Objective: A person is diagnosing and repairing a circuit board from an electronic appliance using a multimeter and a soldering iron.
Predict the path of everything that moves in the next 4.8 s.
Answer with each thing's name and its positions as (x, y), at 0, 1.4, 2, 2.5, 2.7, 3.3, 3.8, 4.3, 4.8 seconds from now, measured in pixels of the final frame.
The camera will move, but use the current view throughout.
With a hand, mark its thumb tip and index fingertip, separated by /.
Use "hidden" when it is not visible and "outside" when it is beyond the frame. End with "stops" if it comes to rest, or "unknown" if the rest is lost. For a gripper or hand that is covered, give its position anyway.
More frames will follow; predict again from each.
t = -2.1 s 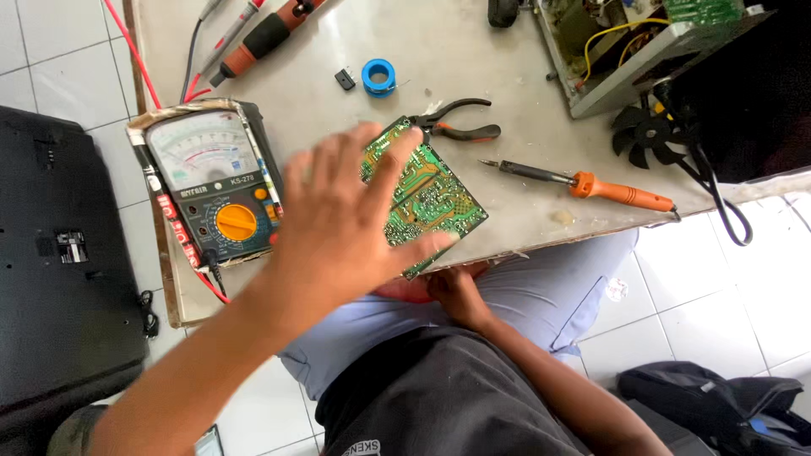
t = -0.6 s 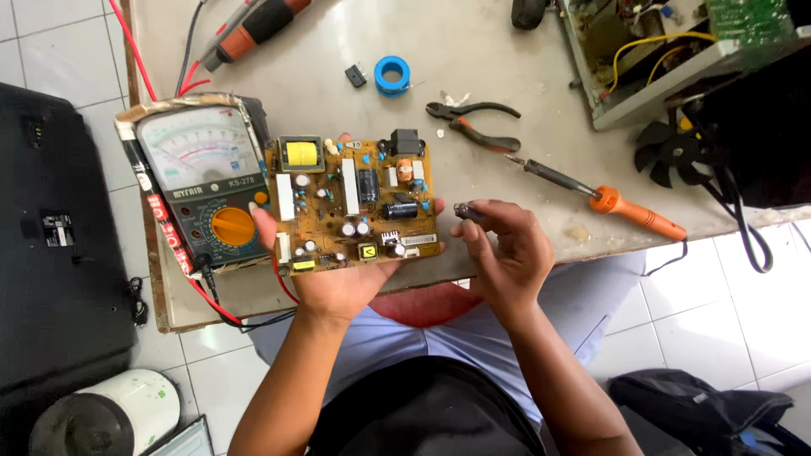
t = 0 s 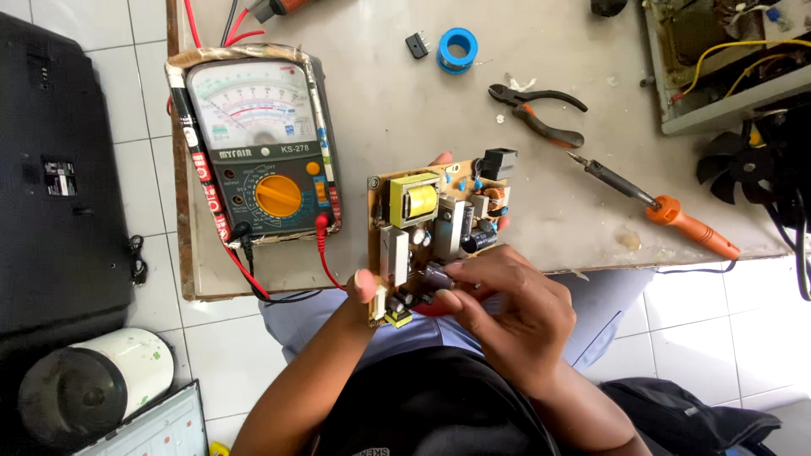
power supply circuit board: (435, 237) (435, 226) (448, 219) (408, 248) (404, 251) (402, 256) (402, 256) (406, 264) (414, 260)
left hand: (355, 281)/(447, 159) (348, 249)/(456, 173) (390, 255)/(474, 244) (342, 295)/(441, 167) (343, 300)/(441, 168) (346, 306)/(434, 171) (348, 303)/(435, 168) (352, 326)/(438, 175) (378, 318)/(435, 173)
right hand: (441, 295)/(456, 271) (438, 288)/(442, 268) (435, 268)/(444, 263) (438, 273)/(447, 272) (439, 272)/(450, 273) (446, 281)/(467, 273) (436, 294)/(450, 278) (446, 296)/(464, 278) (446, 299)/(464, 278)

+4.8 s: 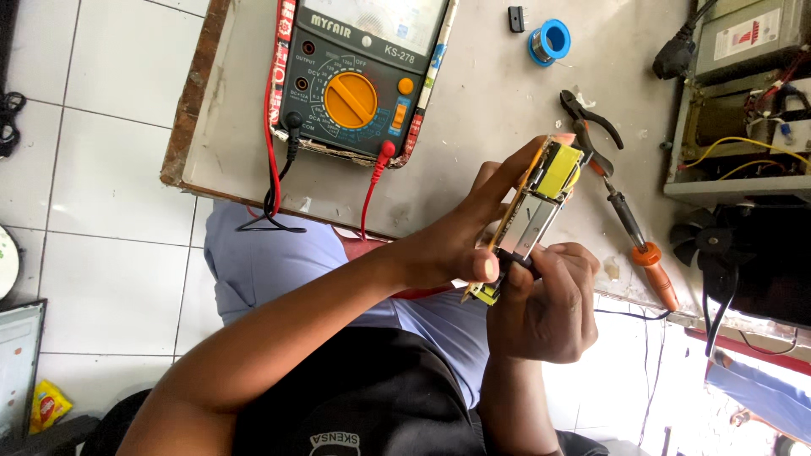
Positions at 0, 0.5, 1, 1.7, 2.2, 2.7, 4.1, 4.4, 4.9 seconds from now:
power supply circuit board: (523, 219) (526, 219) (525, 219) (529, 219) (565, 243) (592, 242) (498, 183) stops
small dark cylindrical capacitor: (513, 260) (518, 257) (518, 259) (511, 259) (534, 269) (560, 280) (593, 298) (603, 295) (592, 294)
orange-handled soldering iron: (645, 255) (645, 255) (645, 255) (645, 255) (645, 255) (645, 255) (645, 255) (645, 255) (628, 345)
left hand: (489, 266)/(548, 143) (487, 267)/(548, 136) (488, 256)/(559, 138) (499, 264)/(567, 142) (550, 304)/(594, 157) (607, 301)/(606, 153) (617, 322)/(615, 294) (608, 310)/(606, 288) (584, 305)/(569, 291)
right hand: (522, 271)/(534, 257) (523, 264)/(543, 255) (513, 264)/(528, 259) (521, 254)/(525, 251) (543, 275)/(543, 270) (563, 282)/(565, 268) (602, 331)/(592, 311) (654, 280)/(698, 259) (631, 346)/(646, 352)

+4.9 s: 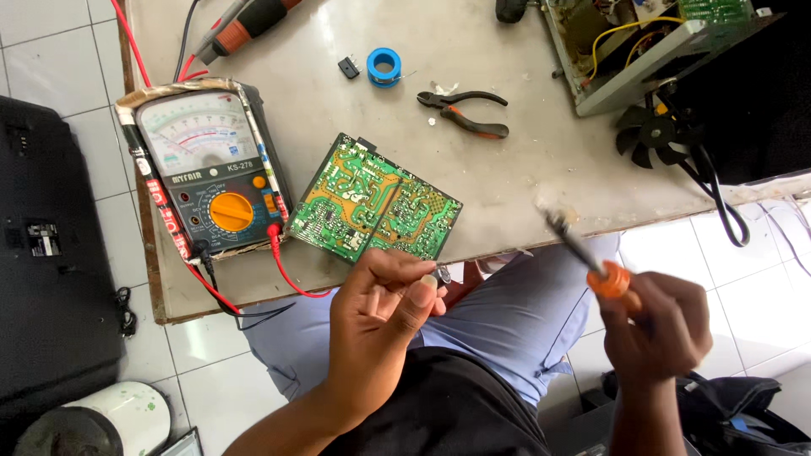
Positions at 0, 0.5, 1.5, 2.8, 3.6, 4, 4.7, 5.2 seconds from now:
small dark cylindrical capacitor: (441, 274) (426, 292) (432, 302) (435, 309) (442, 317) (431, 318) stops
orange-handled soldering iron: (608, 279) (567, 334) (570, 338) (584, 346) (581, 349) (584, 349) (587, 333) (572, 350)
left hand: (425, 289)/(429, 279) (407, 296)/(410, 298) (428, 324)/(414, 309) (441, 332)/(420, 326) (435, 334)/(420, 320) (411, 323)/(412, 314) (409, 317)/(402, 322) (410, 316)/(400, 321)
right hand: (605, 279)/(623, 279) (576, 338)/(592, 330) (574, 346)/(595, 337) (590, 342)/(602, 351) (584, 350)/(606, 346) (588, 347)/(606, 343) (589, 348)/(608, 331) (573, 348)/(595, 346)

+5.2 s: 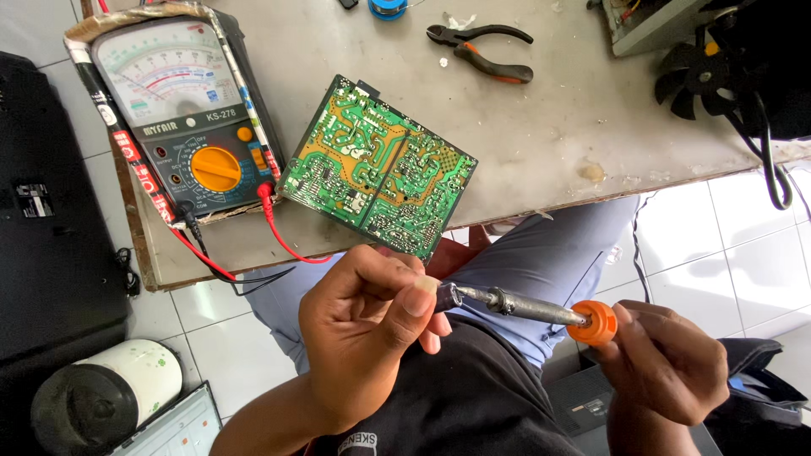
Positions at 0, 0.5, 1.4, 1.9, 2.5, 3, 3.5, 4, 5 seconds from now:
power supply circuit board: (379, 167) (379, 167) (379, 167) (379, 167) (379, 167) (383, 170) (341, 241) (326, 393) outside
small dark cylindrical capacitor: (446, 296) (426, 277) (426, 271) (489, 295) (525, 261) (534, 244) (575, 297) (439, 437) outside
orange-handled soldering iron: (592, 323) (637, 143) (604, 111) stops
left hand: (423, 294)/(411, 298) (410, 290)/(400, 282) (414, 283)/(404, 263) (471, 293)/(468, 284) (396, 283)/(366, 249) (370, 250)/(451, 124) (413, 405)/(373, 92) outside/(325, 287) outside/(354, 319)
right hand: (594, 322)/(619, 319) (633, 164)/(656, 147) (621, 147)/(671, 115) (496, 316)/(500, 286) (533, 273)/(521, 251) (548, 245)/(527, 234) (584, 316)/(594, 280) outside/(470, 432) outside

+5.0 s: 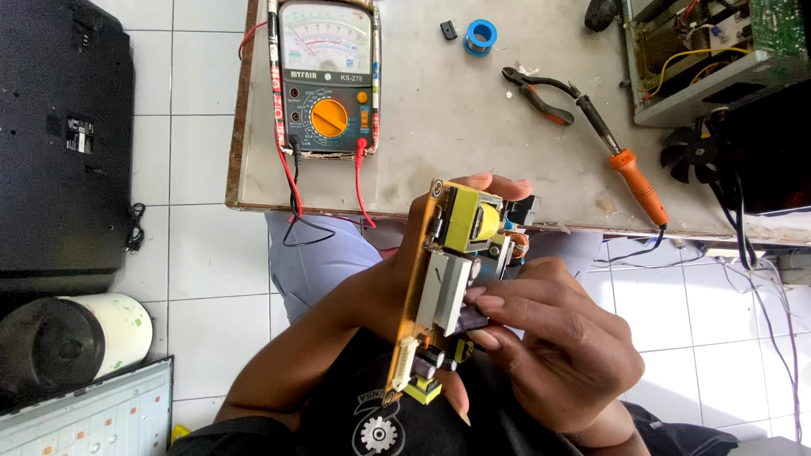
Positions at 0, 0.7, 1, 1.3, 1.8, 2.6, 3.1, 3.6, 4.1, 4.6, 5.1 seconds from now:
power supply circuit board: (454, 289) (435, 304) (432, 308) (431, 316) (431, 326) (451, 336) (462, 334) (466, 332) (489, 325) (479, 242) (472, 197)
small dark cylindrical capacitor: (471, 318) (471, 340) (472, 344) (470, 353) hidden hidden hidden hidden hidden hidden hidden
left hand: (453, 392)/(480, 187) (431, 422)/(467, 193) (441, 423)/(457, 192) (443, 432)/(456, 195) (437, 436)/(449, 193) (448, 435)/(471, 201) (454, 425)/(470, 197) (460, 414)/(476, 202) (487, 409)/(485, 195) (509, 326)/(456, 156) (515, 228)/(448, 135)
right hand: (479, 331)/(487, 306) (473, 360)/(491, 326) (473, 362)/(488, 325) (463, 378)/(482, 334) (462, 379)/(484, 342) (481, 388)/(494, 356) (472, 392)/(491, 364) (465, 398)/(479, 372) (491, 379)/(508, 368) (593, 308)/(540, 285) (525, 265)/(505, 222)

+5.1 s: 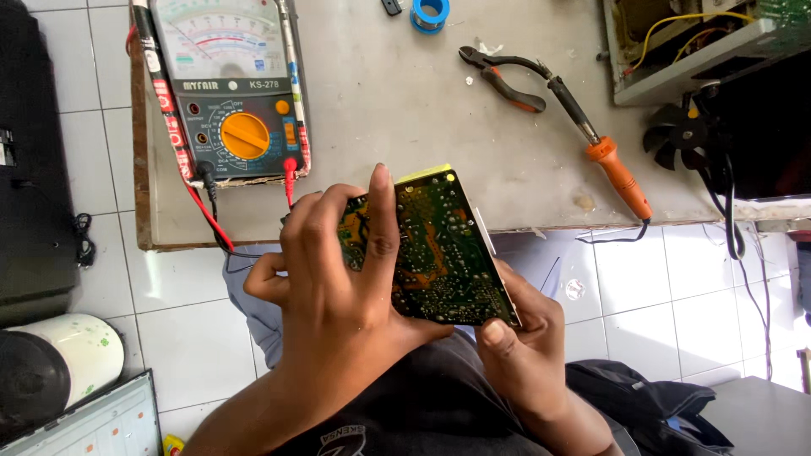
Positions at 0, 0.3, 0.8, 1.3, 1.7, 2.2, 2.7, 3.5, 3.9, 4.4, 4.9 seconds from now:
power supply circuit board: (418, 251) (441, 219) (468, 178) (447, 180) (447, 174) (447, 176) (452, 167) (453, 244) (440, 254) (439, 244) (440, 252)
left hand: (477, 271)/(380, 173) (500, 262)/(391, 157) (526, 238)/(413, 133) (502, 207)/(394, 130) (503, 208)/(393, 129) (462, 163)/(405, 117) (461, 159)/(401, 114) (467, 289)/(476, 290) (449, 290)/(453, 285) (445, 278)/(453, 281) (453, 298)/(456, 290)
right hand: (490, 323)/(468, 255) (505, 273)/(479, 227) (528, 182)/(520, 154) (492, 154)/(496, 136) (498, 157)/(509, 134) (503, 159)/(511, 140) (516, 157)/(519, 142) (562, 295)/(545, 300) (526, 283)/(524, 293) (522, 273)/(523, 294) (529, 279)/(521, 289)

